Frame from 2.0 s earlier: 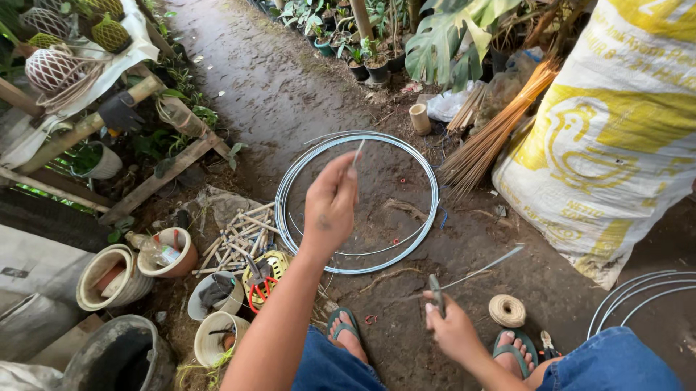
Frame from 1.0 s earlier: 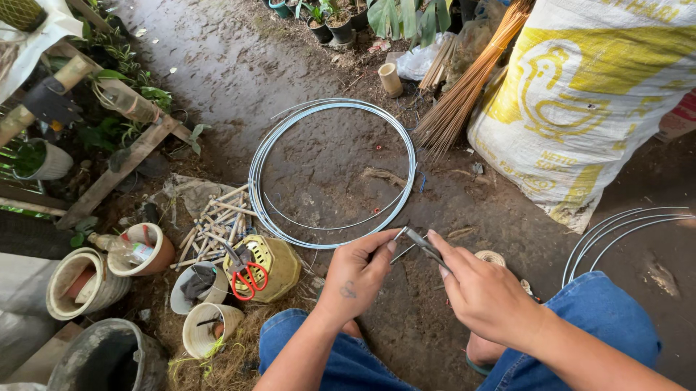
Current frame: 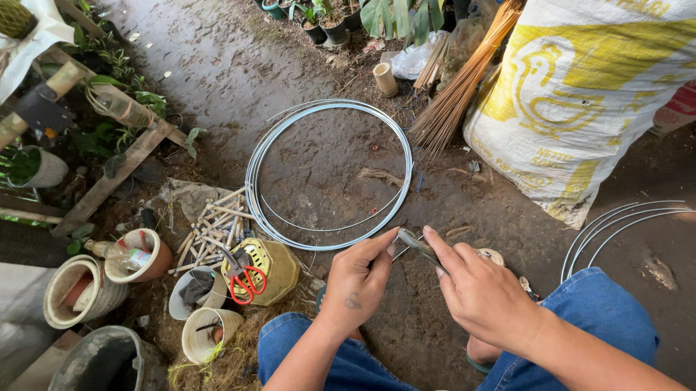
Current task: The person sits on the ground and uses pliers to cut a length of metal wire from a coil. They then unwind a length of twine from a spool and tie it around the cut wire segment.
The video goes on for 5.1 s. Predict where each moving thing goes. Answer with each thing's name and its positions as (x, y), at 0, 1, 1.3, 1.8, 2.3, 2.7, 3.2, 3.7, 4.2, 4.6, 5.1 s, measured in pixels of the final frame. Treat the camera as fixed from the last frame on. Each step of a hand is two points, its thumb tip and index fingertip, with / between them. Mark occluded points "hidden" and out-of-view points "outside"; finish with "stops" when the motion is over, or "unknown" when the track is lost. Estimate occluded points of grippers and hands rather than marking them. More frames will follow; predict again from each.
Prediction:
cut length of metal wire: (400, 253) (417, 240) (420, 236) (428, 231) (426, 251) (420, 260) (410, 243) (406, 247) (379, 281) (389, 288) (389, 291)
gray metal pliers: (421, 247) (440, 247) (443, 246) (440, 254) (416, 283) (408, 291) (403, 287) (392, 282) (394, 240) (395, 229) (399, 232)
left hand: (391, 250)/(396, 229) (404, 245)/(405, 232) (410, 241)/(412, 234) (407, 245)/(412, 234) (381, 260)/(389, 250) (376, 262)/(384, 253) (375, 258)/(378, 253) (366, 241)/(373, 232) (356, 227)/(365, 217) (367, 229)/(374, 216) (372, 229)/(378, 217)
right hand: (441, 279)/(427, 226) (445, 262)/(454, 256) (442, 258)/(452, 260) (437, 273)/(450, 286) (415, 303)/(416, 327) (409, 302)/(406, 332) (401, 297)/(406, 327) (394, 295)/(371, 310) (413, 260)/(402, 223) (416, 252)/(408, 208) (412, 255)/(409, 213)

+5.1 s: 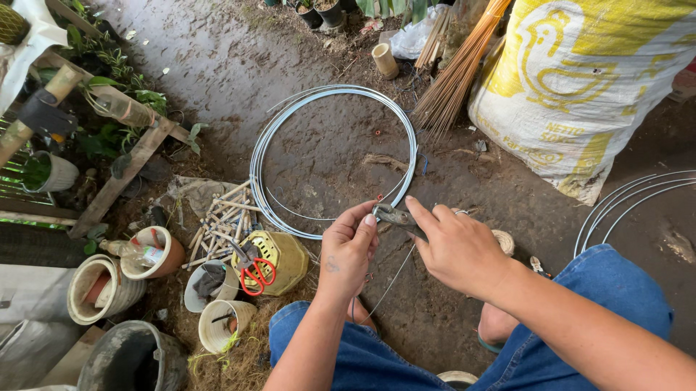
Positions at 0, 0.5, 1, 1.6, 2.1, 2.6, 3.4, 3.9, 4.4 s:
cut length of metal wire: (394, 278) (395, 272) (390, 271) (430, 247) (459, 246) (434, 271) (384, 250) (392, 266) (406, 174)
gray metal pliers: (400, 218) (409, 223) (410, 233) (669, 225) (587, 352) (609, 367) hidden hidden hidden
spool of jute twine: (502, 241) (502, 241) (502, 241) (502, 241) (502, 241) (502, 241) (465, 214) (408, 206) (410, 216)
left hand: (373, 216)/(379, 203) (381, 217)/(390, 208) (378, 223)/(386, 221) (334, 190)/(339, 182) (380, 219)/(381, 218) (365, 239)/(366, 240) (276, 205)/(288, 204) (407, 227)/(396, 198) (420, 247)/(396, 213)
right hand: (416, 241)/(411, 198) (429, 245)/(414, 217) (427, 253)/(407, 229) (643, 250)/(638, 238) (577, 363)/(595, 362) (535, 287)/(530, 295) (480, 219)/(481, 199) (440, 217)/(428, 185) (446, 215)/(446, 212)

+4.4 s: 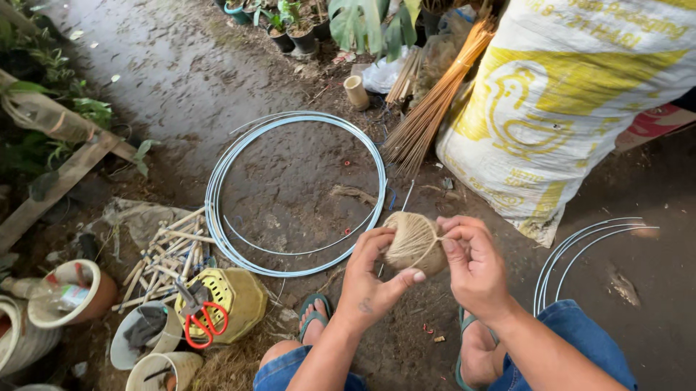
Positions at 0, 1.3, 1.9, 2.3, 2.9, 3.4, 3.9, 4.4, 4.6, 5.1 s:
cut length of metal wire: (407, 199) (416, 203) (384, 215) (400, 209) (420, 206) (427, 208) (431, 205) (419, 199) (420, 198) (394, 291)
spool of jute twine: (413, 242) (431, 245) (400, 262) (409, 254) (433, 256) (450, 259) (455, 258) (442, 238) (443, 242) (448, 266)
left hand: (419, 273)/(394, 237) (422, 274)/(413, 245) (430, 274)/(418, 244) (419, 263)/(404, 244) (414, 256)/(404, 244) (416, 261)/(409, 249) (396, 259)/(397, 249) (398, 242)/(393, 234) (410, 249)/(401, 227) (294, 232)/(292, 219)
right hand: (446, 241)/(445, 238) (454, 267)/(457, 256) (467, 255)/(468, 250) (450, 262)/(447, 257) (447, 268)/(446, 259) (453, 267)/(454, 262) (512, 225)/(504, 236) (454, 238)/(420, 235) (447, 242)/(417, 239) (448, 270)/(452, 260)

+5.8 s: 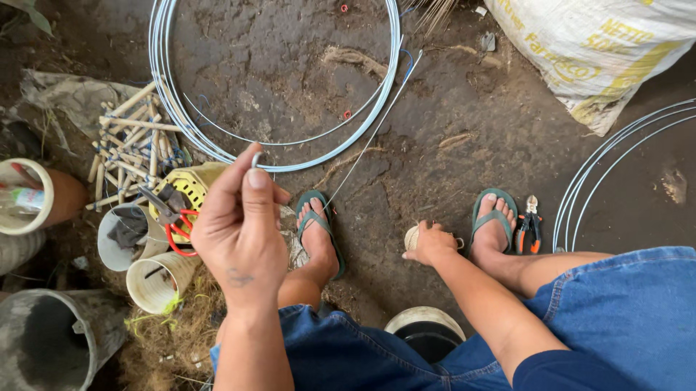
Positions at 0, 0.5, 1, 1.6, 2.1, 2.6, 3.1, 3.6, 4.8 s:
cut length of metal wire: (353, 166) (349, 160) (378, 130) (364, 171) (378, 154) (398, 131) (387, 211) (380, 194) (372, 136)
spool of jute twine: (416, 239) (411, 265) (411, 265) (411, 265) (411, 265) (411, 265) (411, 265) (375, 240) (409, 233)
left hand: (256, 174)/(252, 150) (317, 172)/(321, 147) (407, 183)/(411, 156) (441, 200)/(444, 170) (431, 191)/(436, 174) (386, 177)/(391, 165) (344, 171)/(342, 163) (276, 194)/(271, 189) (376, 178)/(379, 166)
right hand: (403, 254)/(427, 221) (424, 201)/(424, 198) (457, 162)/(440, 142) (451, 183)/(437, 178) (450, 184)/(435, 179) (434, 199)/(423, 193) (434, 201)/(430, 193) (371, 252)/(403, 223) (390, 197)/(383, 167)

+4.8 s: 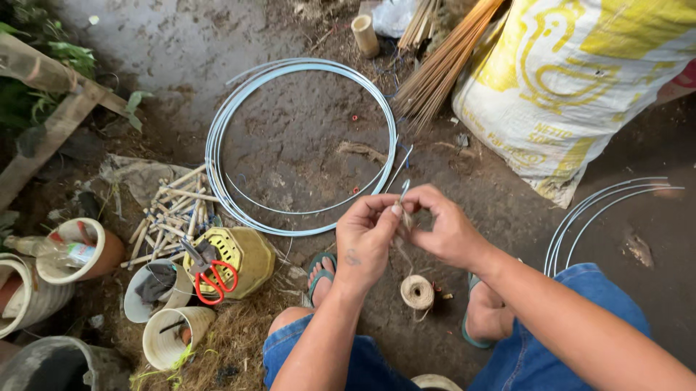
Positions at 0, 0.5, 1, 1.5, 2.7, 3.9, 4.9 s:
cut length of metal wire: (394, 177) (417, 171) (411, 182) (400, 197) (429, 204) (454, 185) (359, 149)
left hand: (395, 207)/(398, 199) (415, 209)/(417, 195) (437, 217)/(444, 198) (436, 218)/(449, 195) (418, 220)/(419, 222) (474, 285)/(469, 291) (430, 207)/(430, 208)
right hand: (405, 232)/(401, 207) (436, 218)/(426, 215) (461, 212)/(454, 206) (460, 210)/(456, 198) (458, 234)/(461, 228) (520, 297)/(530, 293) (445, 211)/(446, 208)

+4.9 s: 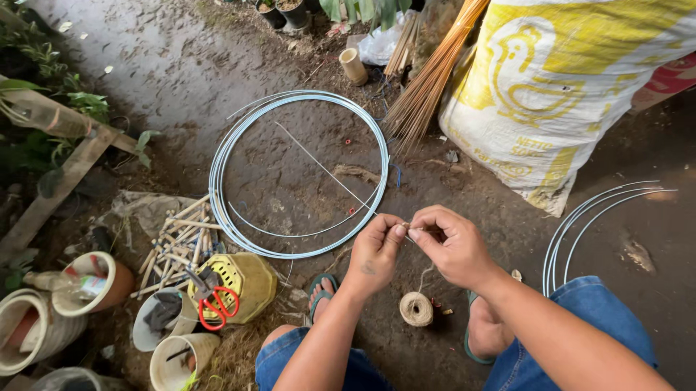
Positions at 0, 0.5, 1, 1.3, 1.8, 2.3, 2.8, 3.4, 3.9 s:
cut length of metal wire: (335, 178) (341, 205) (338, 212) (334, 217) (336, 217) (335, 216) (336, 215) (368, 219) (343, 214)
left hand: (404, 228)/(405, 229) (416, 231)/(416, 231) (427, 238)/(426, 235) (425, 247)/(425, 242) (424, 245)/(426, 240) (423, 241)/(423, 237) (420, 242)/(420, 238) (423, 253)/(420, 241) (410, 238)/(404, 234)
right hand: (414, 231)/(415, 228) (424, 233)/(425, 233) (441, 237)/(441, 235) (438, 245)/(440, 241) (435, 240)/(433, 237) (434, 239)/(431, 234) (433, 249)/(429, 247) (430, 249)/(420, 247) (420, 247)/(413, 245)

